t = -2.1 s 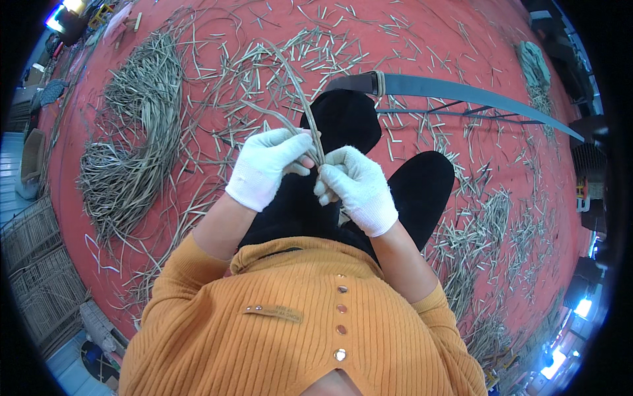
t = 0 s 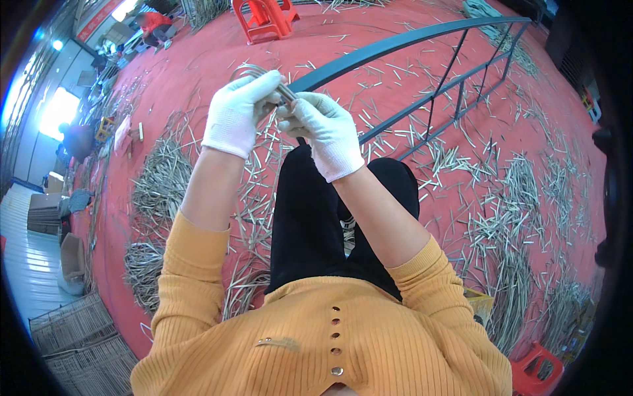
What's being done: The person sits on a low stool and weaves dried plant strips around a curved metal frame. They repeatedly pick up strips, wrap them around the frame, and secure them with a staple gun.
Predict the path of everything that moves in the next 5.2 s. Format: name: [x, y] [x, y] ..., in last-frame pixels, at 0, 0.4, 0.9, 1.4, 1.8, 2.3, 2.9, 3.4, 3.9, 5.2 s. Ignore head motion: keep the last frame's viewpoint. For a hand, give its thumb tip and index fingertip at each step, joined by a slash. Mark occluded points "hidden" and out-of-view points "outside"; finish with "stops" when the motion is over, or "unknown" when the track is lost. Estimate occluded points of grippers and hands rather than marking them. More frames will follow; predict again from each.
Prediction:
curved dark metal frame: [430, 89] [413, 103] [404, 112] [413, 100] [418, 103] [415, 99] [413, 102] [391, 122] [430, 113] [444, 102]
bunch of dried plant strips: [282, 91] [249, 69] [246, 76] [272, 74] [274, 80] [271, 81] [275, 84] [259, 78] [260, 85] [294, 103]
black pneumatic staple gun: hidden [484, 318] [467, 335] [474, 219] [350, 157] [333, 159] [329, 162] [492, 277] [464, 348] hidden
left hand: [270, 76]/[278, 84] [268, 84]/[274, 84] [259, 77]/[263, 66] [281, 79]/[274, 86] [283, 84]/[276, 88] [282, 84]/[278, 85] [284, 85]/[278, 87] [290, 83]/[278, 70] [294, 92]/[293, 80] [294, 63]/[323, 79]
right hand: [301, 102]/[292, 100] [345, 144]/[335, 140] [450, 338]/[462, 345] [465, 234]/[464, 236] [333, 182]/[341, 129] [324, 185]/[329, 132] [320, 184]/[330, 136] [478, 293]/[492, 272] [469, 297]/[487, 291] [401, 98]/[392, 95]

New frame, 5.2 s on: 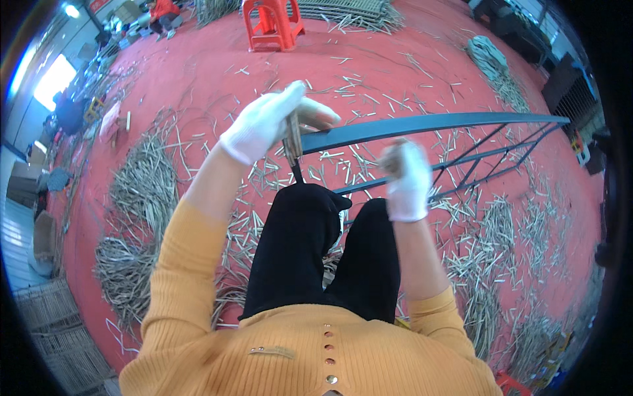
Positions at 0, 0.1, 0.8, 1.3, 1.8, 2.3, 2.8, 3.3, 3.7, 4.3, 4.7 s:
curved dark metal frame: [440, 153] [433, 151] [420, 144] [435, 160] [430, 158] [423, 146] [420, 147] [418, 146] [437, 156] [436, 142] [431, 150]
bunch of dried plant strips: [293, 134] [298, 142] [298, 153] [310, 163] [304, 140] [299, 149] [295, 147] [295, 147] [309, 161] [313, 117] [351, 115]
left hand: [300, 92]/[325, 112] [304, 102]/[323, 124] [285, 157]/[274, 155] [300, 154]/[301, 126] [305, 154]/[288, 127] [304, 157]/[298, 134] [302, 157]/[293, 134] [297, 158]/[290, 132] [299, 151]/[300, 130] [311, 149]/[310, 122] [314, 152]/[310, 130]
right hand: [398, 141]/[389, 137] [346, 147]/[342, 134] [297, 152]/[293, 144] [315, 190]/[309, 201] [284, 137]/[285, 131] [296, 151]/[290, 138] [291, 156]/[282, 137] [289, 155]/[287, 144] [316, 180]/[319, 188] [312, 90]/[324, 91] [317, 155]/[312, 138]

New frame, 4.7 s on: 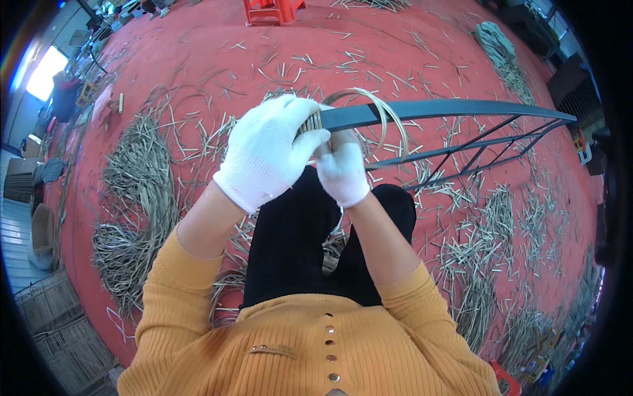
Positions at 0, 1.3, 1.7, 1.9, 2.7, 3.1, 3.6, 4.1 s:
curved dark metal frame: [450, 145] [450, 143] [442, 156] [440, 156] [439, 154] [438, 153] [437, 159] [439, 142]
bunch of dried plant strips: [361, 97] [372, 190] [287, 124] [285, 119] [298, 131] [289, 135] [291, 153] [370, 86]
left hand: [319, 138]/[316, 112] [305, 71]/[299, 59] [279, 127]/[272, 109] [282, 127]/[272, 112] [277, 129]/[266, 115] [277, 130]/[267, 116] [270, 134]/[271, 108] [292, 127]/[290, 103]
right hand: [321, 139]/[315, 120] [491, 298]/[495, 298] [281, 138]/[283, 118] [295, 126]/[294, 119] [292, 136]/[300, 132] [298, 126]/[294, 122] [300, 146]/[280, 162] [308, 132]/[307, 118]

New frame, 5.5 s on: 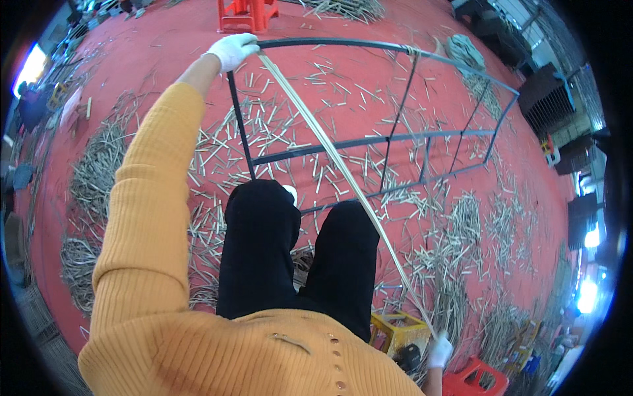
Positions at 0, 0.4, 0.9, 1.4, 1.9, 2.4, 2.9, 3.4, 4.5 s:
curved dark metal frame: [392, 133] [404, 146] [427, 169] [415, 165] [420, 148] [394, 136] [400, 148] [417, 160] [423, 169]
bunch of dried plant strips: [336, 158] [298, 146] [271, 116] [277, 134] [332, 73] [332, 142] [313, 152] [299, 162] [383, 111]
left hand: [257, 49]/[256, 43] [262, 82]/[258, 72] [268, 156]/[266, 125] [276, 148]/[272, 132] [289, 127]/[279, 110] [268, 49]/[265, 40] [281, 89]/[277, 81] [282, 149]/[285, 124] [304, 144]/[299, 123]
right hand: [434, 331]/[437, 327] [349, 192]/[350, 178] [271, 63]/[265, 83] [289, 155]/[282, 152] [321, 112]/[321, 105] [406, 270]/[401, 282] [368, 188]/[367, 176] [312, 162]/[295, 167] [307, 151]/[300, 152]

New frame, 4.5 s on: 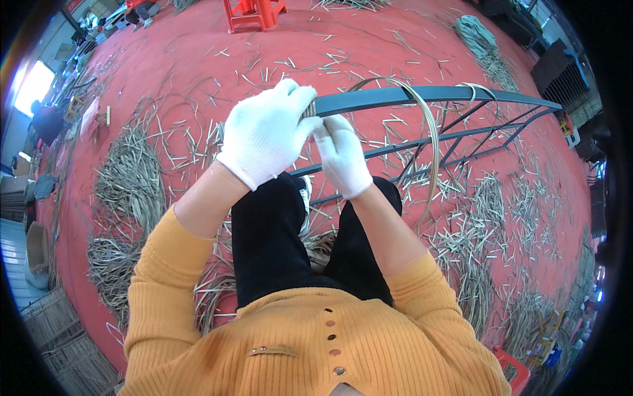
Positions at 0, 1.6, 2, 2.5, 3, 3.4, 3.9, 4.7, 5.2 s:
curved dark metal frame: [430, 137] [405, 125] [399, 126] [398, 118] [388, 117] [405, 104] [381, 107] [392, 116] [410, 113]
bunch of dried plant strips: [386, 84] [320, 151] [291, 133] [273, 90] [283, 82] [285, 51] [308, 99] [291, 87] [291, 70]
left hand: [314, 121]/[308, 102] [263, 62]/[261, 50] [268, 111]/[264, 94] [271, 114]/[266, 88] [278, 92]/[270, 86] [287, 92]/[281, 76] [276, 47]/[276, 44] [288, 92]/[284, 76] [296, 104]/[294, 75]
right hand: [319, 129]/[313, 130] [448, 298]/[450, 300] [275, 109]/[266, 100] [280, 44]/[270, 61] [288, 93]/[285, 95] [298, 22]/[308, 30] [347, 162]/[346, 172] [295, 95]/[285, 96] [286, 33]/[290, 47]

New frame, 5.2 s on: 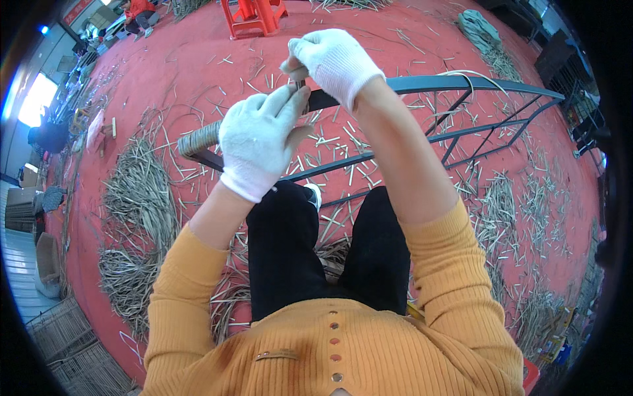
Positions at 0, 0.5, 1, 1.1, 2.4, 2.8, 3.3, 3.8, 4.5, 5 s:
curved dark metal frame: [425, 131] [420, 134] [416, 132] [411, 136] [407, 138] [425, 136] [413, 138] [429, 129] [428, 130] [399, 129]
bunch of dried plant strips: [300, 87] [312, 109] [352, 65] [320, 86] [296, 104] [309, 116] [312, 117] [330, 65] [338, 62] [350, 114]
left hand: [306, 123]/[303, 93] [307, 100]/[301, 99] [321, 107]/[310, 92] [321, 103]/[309, 94] [300, 116]/[291, 104] [299, 136]/[299, 105] [313, 125]/[305, 115] [330, 118]/[317, 102] [340, 114]/[332, 94] [318, 58]/[312, 49]
right hand: [292, 47]/[296, 62] [316, 113]/[315, 114] [351, 98]/[353, 86] [335, 102]/[334, 89] [313, 126]/[302, 115] [337, 122]/[325, 138] [329, 130]/[327, 128] [358, 83]/[362, 85] [360, 55]/[369, 52] [390, 194]/[378, 190]

